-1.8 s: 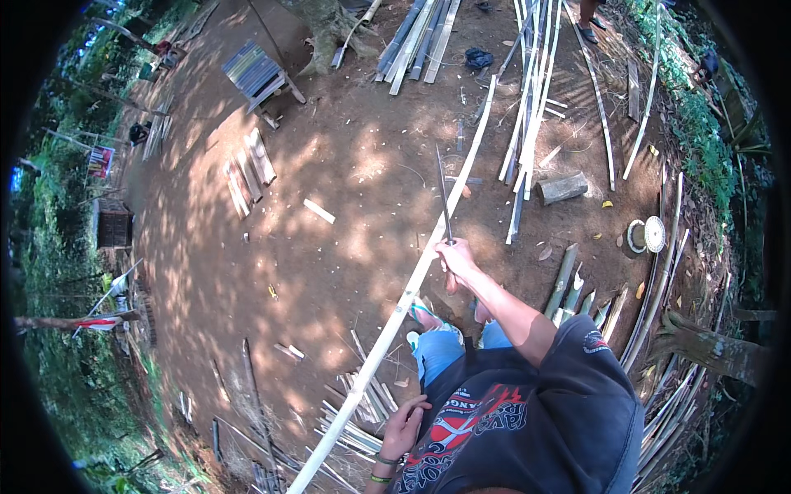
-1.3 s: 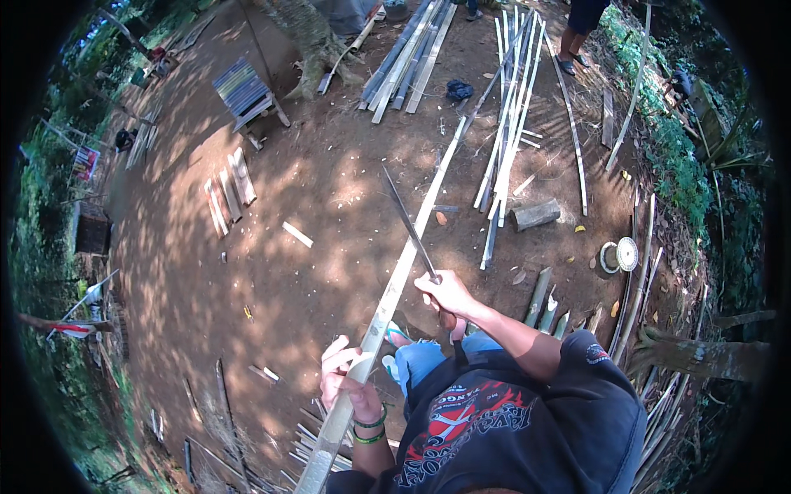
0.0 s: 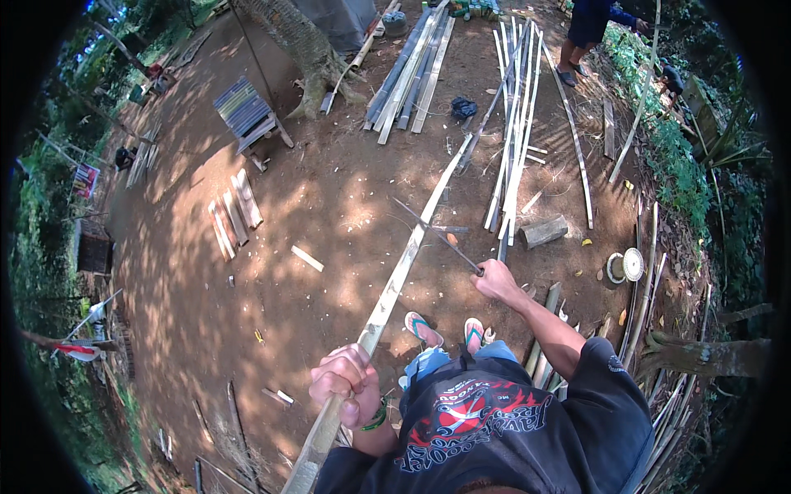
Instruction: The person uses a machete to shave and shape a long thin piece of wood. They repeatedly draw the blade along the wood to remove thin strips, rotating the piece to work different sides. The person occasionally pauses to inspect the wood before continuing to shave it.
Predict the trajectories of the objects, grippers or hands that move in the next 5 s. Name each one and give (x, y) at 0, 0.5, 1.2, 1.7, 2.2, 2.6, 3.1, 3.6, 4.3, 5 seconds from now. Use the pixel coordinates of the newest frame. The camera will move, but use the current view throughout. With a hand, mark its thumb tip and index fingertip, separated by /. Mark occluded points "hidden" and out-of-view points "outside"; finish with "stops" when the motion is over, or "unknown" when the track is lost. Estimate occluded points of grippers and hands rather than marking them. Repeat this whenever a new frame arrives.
machete with wooden handle: (442, 238) (366, 268) (381, 242) (392, 232) (435, 208) (436, 204) (434, 184) (419, 183) (407, 206) (381, 221)
long thin bamboo strip: (384, 306) (320, 273) (325, 242) (355, 229) (380, 225) (376, 215) (358, 200) (346, 195) (329, 213) (311, 233)
left hand: (352, 403)/(350, 395) (278, 393)/(287, 330) (224, 356)/(264, 320) (234, 364)/(276, 324) (249, 375)/(297, 333) (246, 354)/(291, 317) (235, 306)/(280, 294) (232, 300)/(281, 298) (233, 274)/(273, 280) (229, 286)/(256, 285)
right hand: (471, 280)/(479, 280) (396, 305)/(410, 309) (410, 273)/(417, 273) (424, 271)/(429, 273) (463, 252)/(467, 253) (452, 248)/(458, 252) (453, 236)/(458, 242) (439, 233)/(446, 241) (429, 250)/(434, 251) (415, 251)/(421, 249)

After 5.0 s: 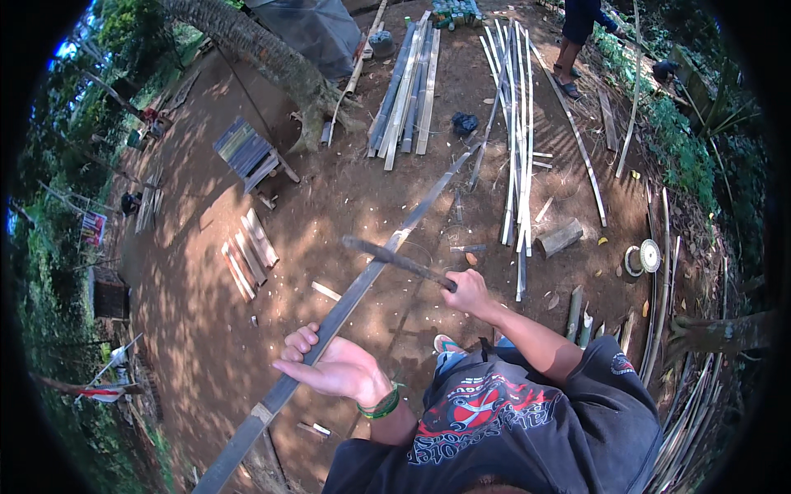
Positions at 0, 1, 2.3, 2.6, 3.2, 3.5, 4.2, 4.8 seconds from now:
machete with wooden handle: (407, 264) (426, 247) (485, 204) (438, 209) (433, 206) (431, 179) (442, 157) (439, 175)
long thin bamboo strip: (347, 303) (365, 303) (395, 261) (391, 266) (397, 308) (406, 263) (424, 217) (428, 202)
left hand: (274, 365)/(300, 360) (302, 357)/(302, 371) (295, 386)/(313, 396) (304, 399)/(320, 405) (319, 450)/(324, 450) (349, 430)/(368, 426) (410, 306)/(428, 308) (434, 334)/(436, 338)
right hand: (443, 290)/(449, 287) (456, 283)/(463, 284) (489, 223)/(494, 229) (432, 220)/(426, 234) (419, 232)/(427, 239) (406, 223)/(421, 229) (419, 224)/(432, 232) (496, 190)/(501, 181)

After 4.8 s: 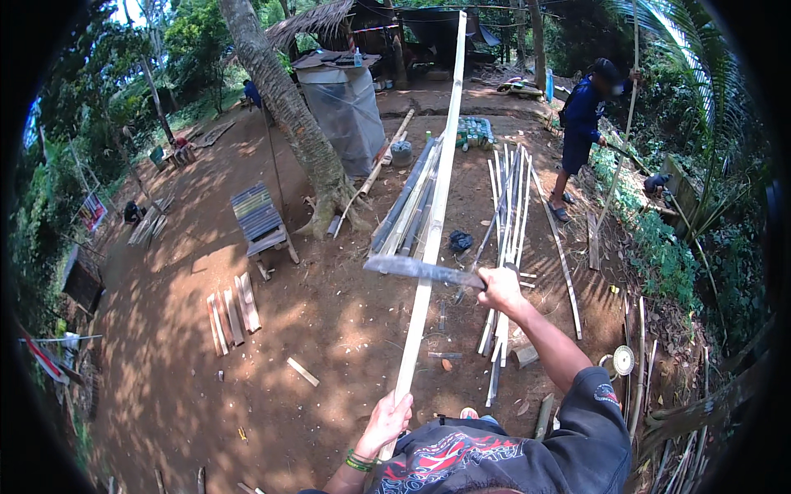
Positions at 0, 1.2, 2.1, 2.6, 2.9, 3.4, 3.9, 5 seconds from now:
machete with wooden handle: (435, 273) (381, 386) (460, 194) (419, 251) (423, 258) (412, 293) (434, 283) (396, 338)
long thin bamboo strip: (424, 290) (401, 293) (388, 284) (393, 276) (398, 285) (390, 292) (389, 284) (419, 293)
left hand: (411, 397)/(411, 403) (396, 415)/(382, 402) (378, 439)/(367, 425) (385, 432)/(370, 426) (397, 440)/(379, 436) (380, 401)/(391, 402) (387, 374)/(393, 384) (397, 377)/(403, 398)
right hand: (479, 289)/(484, 283) (431, 381)/(434, 370) (484, 232)/(489, 232) (402, 303)/(398, 303) (398, 316)/(400, 317) (392, 354)/(395, 358) (437, 336)/(447, 341) (449, 329)/(456, 325)

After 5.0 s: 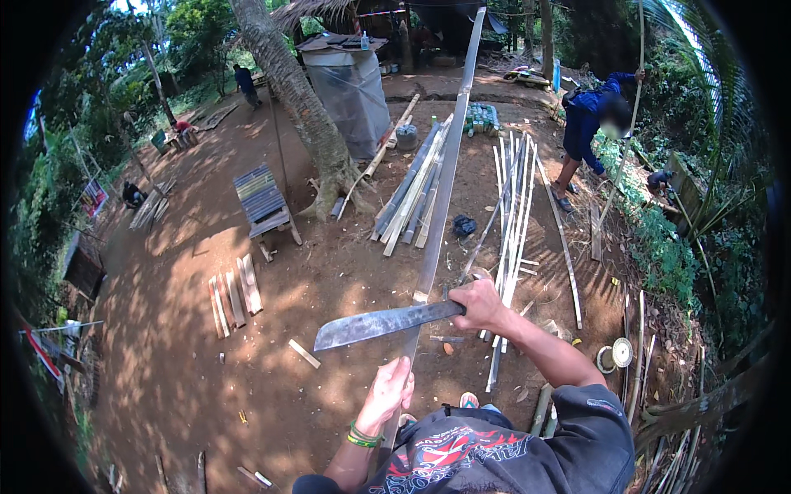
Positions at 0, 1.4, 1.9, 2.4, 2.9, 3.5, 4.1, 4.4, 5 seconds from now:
machete with wooden handle: (403, 317) (454, 203) (482, 180) (491, 177) (444, 251) (400, 350) (416, 271) (434, 245) (476, 174)
long thin bamboo strip: (428, 272) (436, 271) (441, 257) (452, 280) (440, 304) (431, 291) (428, 293) (437, 280) (448, 272)
left hand: (404, 357)/(410, 379) (413, 384)/(420, 386) (417, 375)/(432, 376) (416, 372)/(424, 402) (413, 357)/(424, 381) (419, 355)/(419, 377) (412, 369)/(412, 388) (409, 384)/(410, 401) (399, 412)/(400, 426)
right hand: (457, 309)/(464, 306) (452, 256)/(446, 262) (454, 238)/(450, 238) (460, 238)/(469, 243) (473, 301)/(483, 304) (460, 342)/(466, 335) (469, 303)/(476, 298) (482, 280)/(488, 276) (497, 215)/(501, 219)

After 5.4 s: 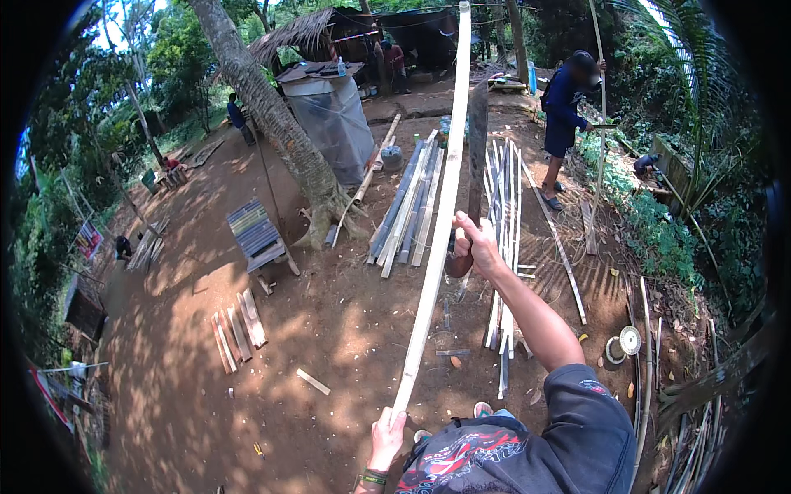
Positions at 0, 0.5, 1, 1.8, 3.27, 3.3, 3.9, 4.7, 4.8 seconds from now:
machete with wooden handle: (476, 175) (440, 184) (430, 194) (436, 267) (443, 277) (442, 270) (434, 301) (436, 276) (460, 202)
long thin bamboo strip: (433, 278) (432, 266) (435, 265) (442, 308) (456, 291) (452, 294) (447, 284) (435, 300) (433, 299)
left hand: (403, 413)/(397, 421) (400, 408)/(397, 416) (403, 307)/(447, 324) (414, 366)/(431, 380) (441, 354)/(433, 364) (441, 354)/(433, 363) (438, 356)/(433, 370) (427, 378)/(423, 390) (426, 384)/(423, 395)
right hand: (459, 215)/(454, 227) (438, 249)/(445, 258) (443, 257)/(450, 264) (439, 319)/(449, 326) (488, 283)/(495, 280) (489, 278)/(496, 275) (481, 297)/(484, 292) (485, 271)/(490, 263) (505, 217)/(509, 211)

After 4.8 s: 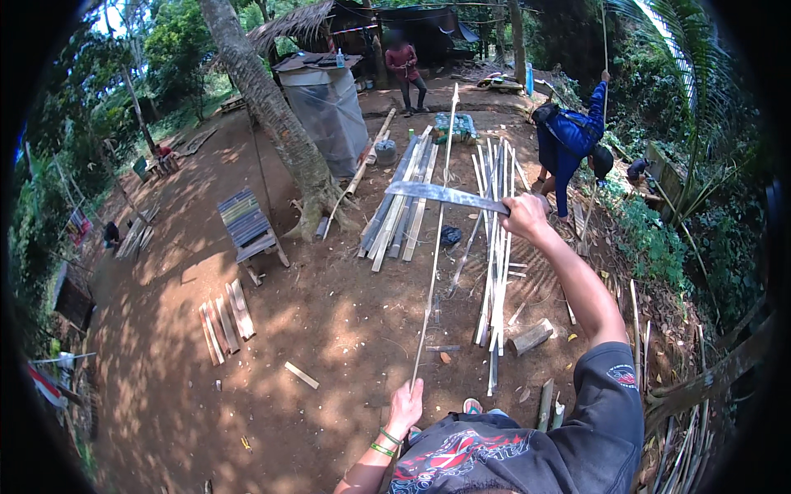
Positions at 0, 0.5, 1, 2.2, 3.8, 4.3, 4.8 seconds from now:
machete with wooden handle: (460, 198) (538, 87) (462, 188) (517, 195) hidden hidden hidden
long thin bamboo strip: (430, 294) (426, 288) (428, 288) (358, 298) (376, 298) (378, 286) (380, 282)
left hand: (422, 379)/(418, 390) (410, 403)/(407, 416) (411, 402)/(408, 420) (359, 399)/(360, 417) (371, 396)/(372, 413) (383, 396)/(391, 413) (382, 396)/(393, 407)
right hand: (504, 214)/(507, 209) (557, 121)/(560, 122) (464, 233)/(458, 241) (521, 201)/(495, 200) (536, 404)/(541, 405) (530, 412)/(533, 416) (533, 409)/(535, 412)

